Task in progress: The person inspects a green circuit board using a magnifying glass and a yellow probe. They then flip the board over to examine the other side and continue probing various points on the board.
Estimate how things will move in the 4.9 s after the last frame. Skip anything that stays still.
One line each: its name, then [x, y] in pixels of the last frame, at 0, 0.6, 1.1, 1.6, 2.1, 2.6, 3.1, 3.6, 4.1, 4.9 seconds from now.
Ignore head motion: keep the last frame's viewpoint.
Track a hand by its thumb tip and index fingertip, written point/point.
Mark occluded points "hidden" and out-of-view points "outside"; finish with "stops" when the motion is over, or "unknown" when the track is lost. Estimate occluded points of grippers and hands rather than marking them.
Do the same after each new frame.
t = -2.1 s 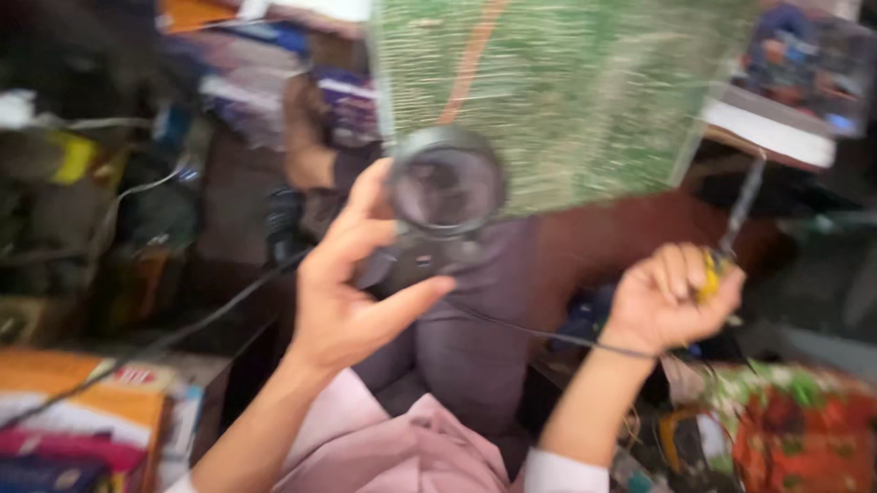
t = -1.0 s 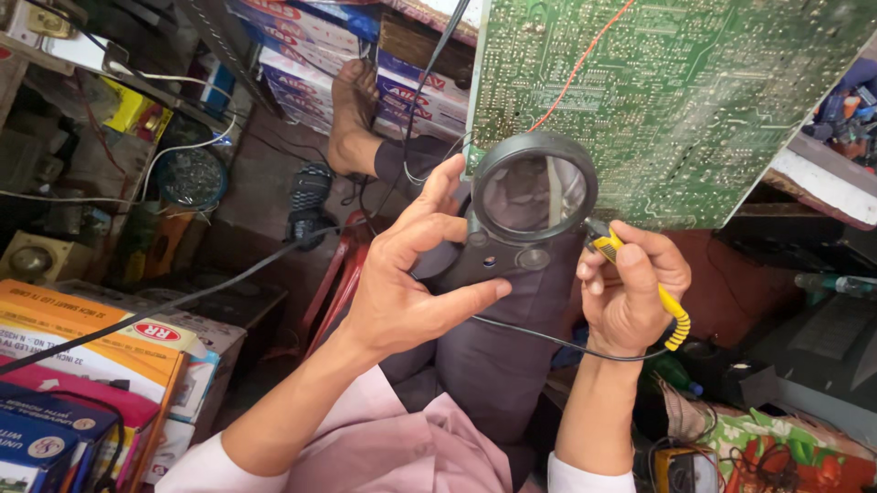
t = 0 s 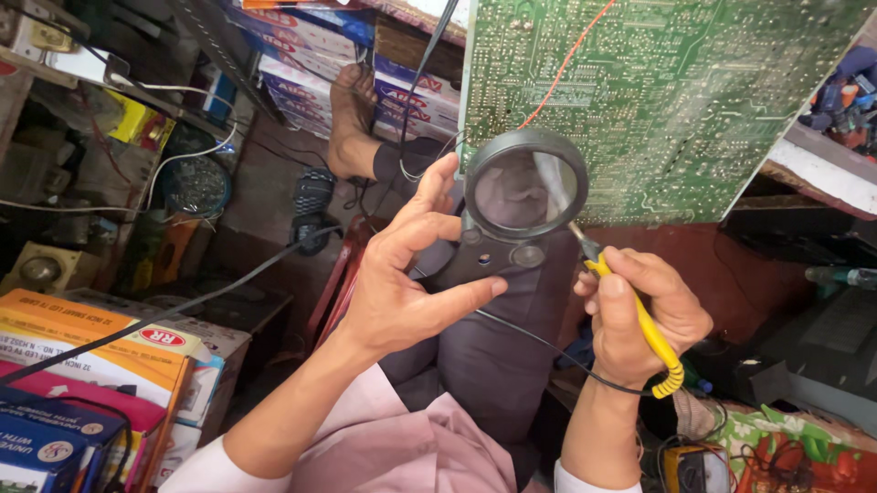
black magnifying glass: [511, 216] [510, 215] [510, 217] [510, 218] [512, 217] [509, 219] [509, 227] [510, 228] [510, 230] [502, 232]
yellow soldering iron: [603, 270] [587, 265] [580, 274] [581, 275] [585, 274] [580, 276] [586, 284] [579, 288] stops
right hand: [613, 275]/[614, 255] [593, 268]/[598, 248] [585, 276]/[590, 256] [587, 277]/[592, 259] [592, 280]/[600, 261] [585, 283]/[593, 261] [594, 291]/[601, 270] [589, 297]/[594, 275] stops

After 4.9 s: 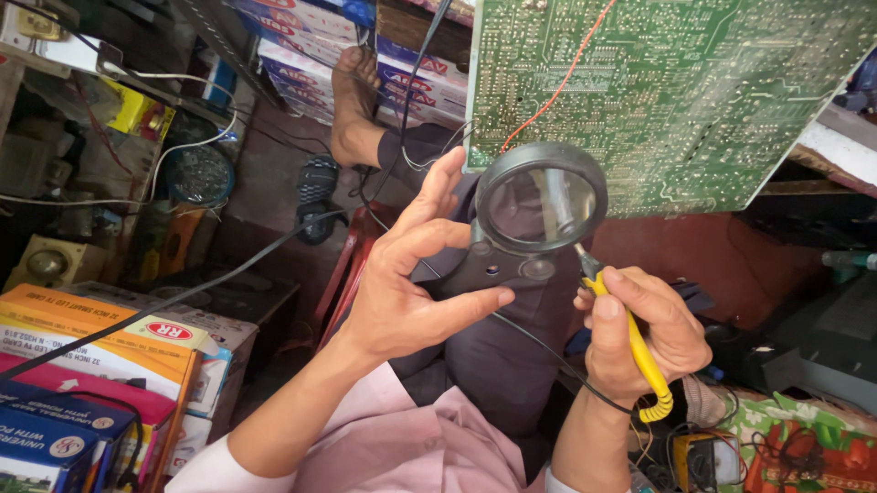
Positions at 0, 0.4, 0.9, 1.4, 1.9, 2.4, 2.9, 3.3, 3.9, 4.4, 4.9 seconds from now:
yellow soldering iron: [599, 285] [596, 285] [595, 283] [594, 282] [591, 276] [590, 285] [586, 279] [584, 278] [580, 281] [593, 289] [592, 281]

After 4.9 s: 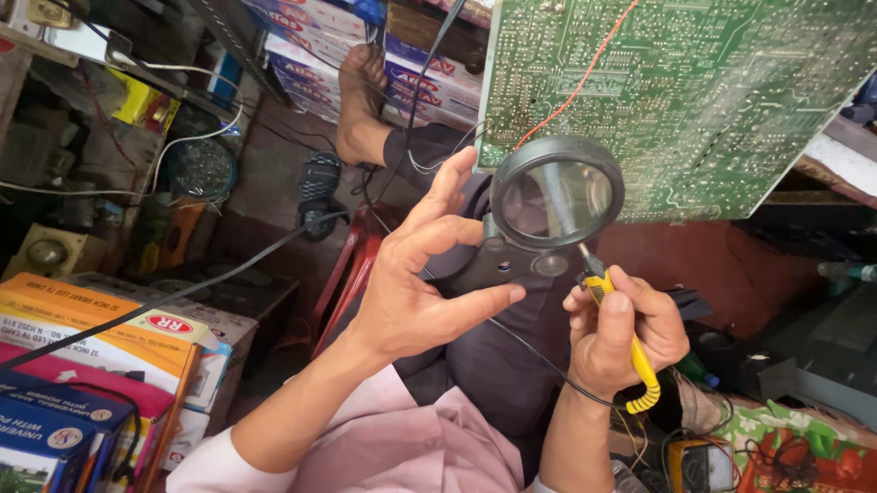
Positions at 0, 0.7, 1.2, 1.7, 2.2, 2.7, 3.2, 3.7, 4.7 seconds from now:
black magnifying glass: [536, 225] [535, 225] [537, 228] [410, 193] [482, 198] [519, 178] [529, 162] [537, 143] [446, 87]
yellow soldering iron: [600, 286] [605, 288] [604, 292] [551, 265] [642, 280] [637, 278] [639, 282] [638, 282] [574, 283]
left hand: [511, 298]/[491, 245] [509, 299]/[494, 246] [511, 298]/[499, 242] [430, 271]/[417, 222] [475, 275]/[453, 218] [499, 261]/[472, 205] [508, 248]/[496, 191] [515, 235]/[498, 175] [459, 182]/[440, 127]
right hand: [621, 296]/[620, 278] [625, 297]/[626, 279] [625, 303]/[625, 284] [567, 285]/[581, 262] [677, 307]/[668, 277] [668, 298]/[660, 275] [667, 298]/[662, 276] [667, 297]/[659, 278] [586, 307]/[585, 284]

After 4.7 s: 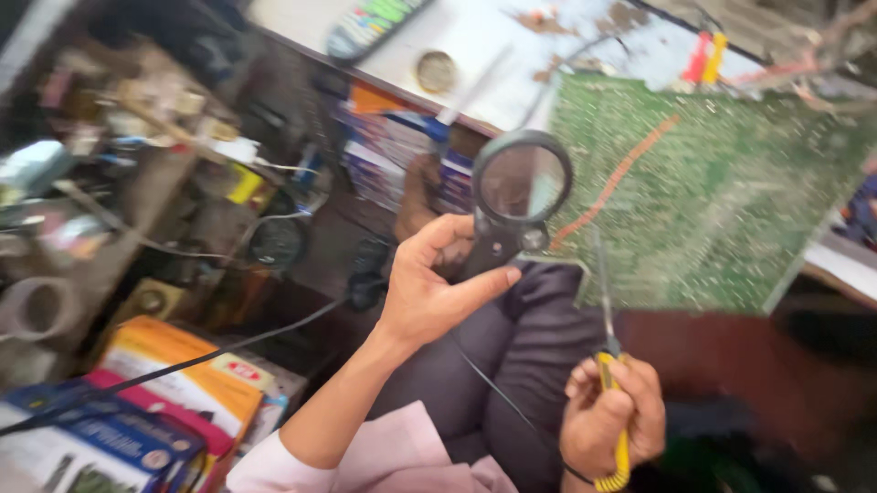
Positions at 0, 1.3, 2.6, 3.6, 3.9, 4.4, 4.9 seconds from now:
black magnifying glass: [511, 208] outside stops
yellow soldering iron: [608, 367] [568, 329] [547, 373] [508, 361] [504, 345] [528, 358] [520, 350]
black remote control: [373, 25] [406, 0] [374, 182] [636, 410] [666, 439] [417, 23] outside
left hand: [514, 273]/[500, 231] [389, 27]/[374, 8] [383, 148]/[376, 128] [638, 407]/[651, 420] [675, 456]/[666, 441] [429, 68]/outside outside
right hand: [620, 389]/[619, 369] [577, 357]/[573, 346] [554, 390]/[541, 372] [512, 373]/[501, 362] [513, 364]/[499, 354] [530, 369]/[517, 359] [529, 363]/[515, 352]

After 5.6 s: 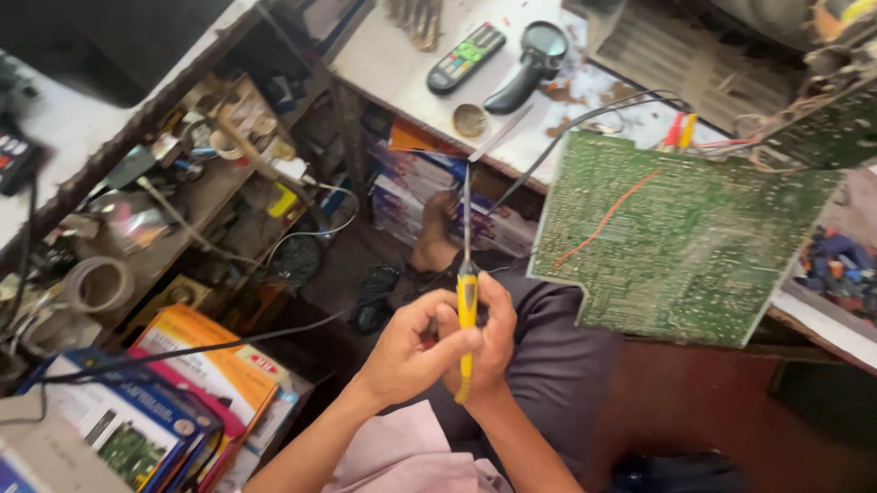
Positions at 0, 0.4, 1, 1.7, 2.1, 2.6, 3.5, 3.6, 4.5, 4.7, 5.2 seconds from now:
yellow soldering iron: [467, 296] [380, 102] hidden hidden [401, 56] stops
black AV cable with white plug: [548, 151] [548, 151] [548, 151] [493, 204] [515, 160] [535, 154] [549, 128] [555, 115] [631, 133] [640, 135] [560, 134]
left hand: [465, 331]/[468, 320] [384, 122]/[378, 113] [401, 94]/[387, 84] [438, 255]/[443, 233] [453, 232]/[454, 227] [507, 171]/[505, 164] [606, 106]/[622, 111] [621, 67]/[629, 60] [661, 121]/[652, 127] [679, 136]/[664, 138] [700, 138]/[680, 134]
right hand: [446, 306]/[486, 278] [416, 315]/[435, 276] [454, 372]/[457, 358] [452, 386]/[455, 374] stops

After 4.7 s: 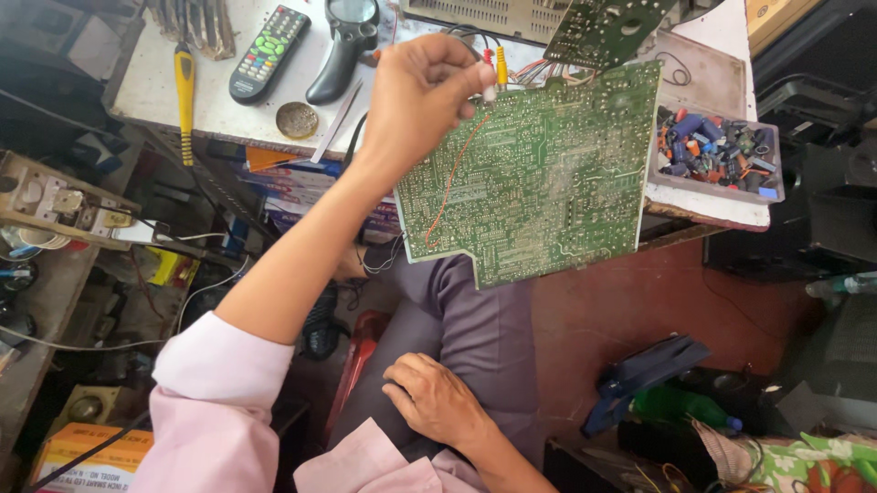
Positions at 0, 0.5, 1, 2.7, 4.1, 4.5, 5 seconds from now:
black AV cable with white plug: [459, 79] [381, 104] [402, 80] stops
thin orange wire: [449, 181] [449, 181] [449, 181] [449, 181] [437, 141] [426, 140] [430, 146]
left hand: [489, 70]/[480, 75] [508, 65]/[492, 67] [377, 40]/[383, 37] [366, 148]/[353, 153] [429, 149]/[410, 139] [412, 140]/[378, 115] [321, 193]/[313, 186]

